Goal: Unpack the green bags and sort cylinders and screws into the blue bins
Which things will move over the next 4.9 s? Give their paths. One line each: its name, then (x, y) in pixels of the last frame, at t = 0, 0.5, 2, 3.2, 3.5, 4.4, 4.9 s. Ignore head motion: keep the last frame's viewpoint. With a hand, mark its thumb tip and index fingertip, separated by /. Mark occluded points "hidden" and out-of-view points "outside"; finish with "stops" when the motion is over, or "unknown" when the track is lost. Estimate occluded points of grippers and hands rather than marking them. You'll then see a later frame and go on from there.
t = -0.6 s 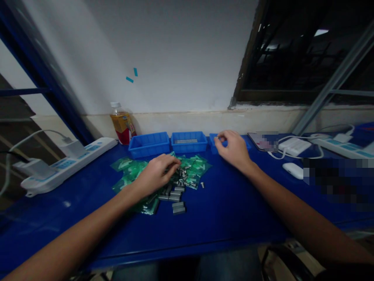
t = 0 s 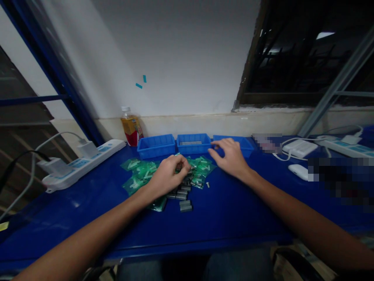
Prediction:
small silver screw: hidden hidden hidden (194, 164) (204, 153) hidden hidden
small silver screw: hidden hidden hidden hidden hidden (193, 167) (202, 155)
right hand: (210, 151)/(211, 147) (195, 166)/(198, 172) (222, 143)/(224, 147) (197, 168)/(195, 165) (208, 154)/(208, 155) (203, 162)/(201, 158) (203, 159)/(203, 159)

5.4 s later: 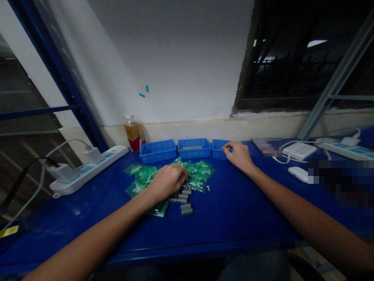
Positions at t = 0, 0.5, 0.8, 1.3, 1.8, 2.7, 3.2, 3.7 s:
small silver screw: hidden (186, 169) (193, 170) (226, 147) hidden hidden hidden hidden
small silver screw: hidden hidden hidden hidden hidden (189, 175) (219, 146) hidden
left hand: (185, 177)/(185, 179) (184, 171)/(184, 174) (188, 171)/(188, 173) (179, 174)/(182, 176) (182, 176)/(182, 177) (187, 174)/(187, 176) (186, 170)/(187, 168) (185, 172)/(187, 169)
right hand: (224, 148)/(224, 151) (216, 152)/(216, 150) (192, 175)/(193, 173) (226, 146)/(227, 148) (216, 151)/(218, 153) (192, 179)/(192, 175) (218, 147)/(220, 150) (216, 157)/(217, 160)

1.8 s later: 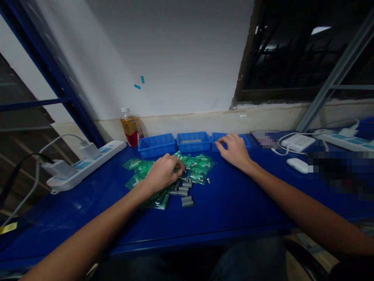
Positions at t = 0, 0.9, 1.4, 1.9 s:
small silver screw: hidden (189, 168) (218, 139) hidden
left hand: (181, 170)/(181, 170) (187, 167)/(187, 169) (185, 163)/(186, 161) (184, 165)/(187, 163)
right hand: (215, 144)/(217, 146) (191, 172)/(192, 168) (218, 140)/(220, 143) (216, 150)/(217, 152)

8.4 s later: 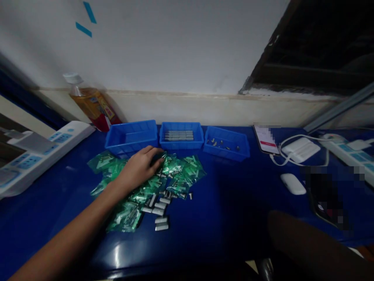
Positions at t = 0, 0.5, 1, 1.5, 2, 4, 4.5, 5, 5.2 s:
small green parts bag: (169, 163) (169, 163) (168, 165) (165, 167) (135, 128) (140, 134) stops
small silver screw: hidden hidden hidden hidden hidden (177, 171) (177, 176) (184, 175) (185, 178)
left hand: (164, 159)/(164, 153) (160, 158)/(159, 154) (162, 169)/(164, 170) (173, 174)/(174, 152) (135, 130)/(131, 125) (177, 175)/(181, 171) (175, 179)/(177, 177) (182, 175)/(183, 173) (183, 174)/(184, 179)

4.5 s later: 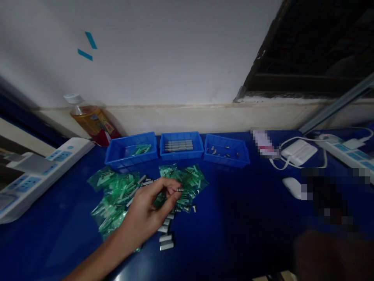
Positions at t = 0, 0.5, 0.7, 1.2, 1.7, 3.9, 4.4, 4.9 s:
small green parts bag: (168, 172) (168, 172) (168, 172) (171, 172) (172, 170) (137, 149) stops
small silver screw: (179, 190) (186, 190) (188, 191) (214, 141) hidden hidden hidden hidden
left hand: (177, 194)/(179, 191) (184, 190)/(185, 188) (185, 188)/(187, 192) (168, 173)/(168, 171) (167, 175)/(165, 176) unknown

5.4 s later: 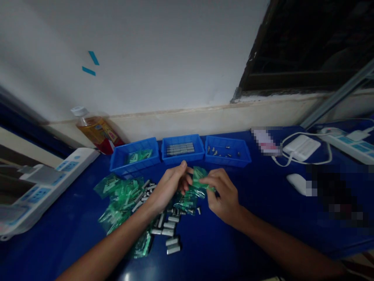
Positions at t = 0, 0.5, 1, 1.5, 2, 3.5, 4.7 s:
small green parts bag: (199, 179) (142, 145) (136, 156) (136, 156) (136, 156) hidden hidden
small green parts bag: (179, 181) (179, 181) (179, 181) (179, 182) (199, 177) (139, 160) (139, 160)
left hand: (191, 165)/(194, 176) (140, 148)/(141, 145) (174, 181)/(184, 175) (176, 180)/(177, 175) (189, 183)/(192, 181) (164, 184)/(167, 182) (189, 204)/(191, 208)
right hand: (211, 183)/(198, 181) (198, 190)/(193, 185) (195, 192)/(194, 179) (194, 190)/(192, 186) (205, 179)/(207, 175) (196, 199)/(194, 198) (196, 206)/(192, 206)

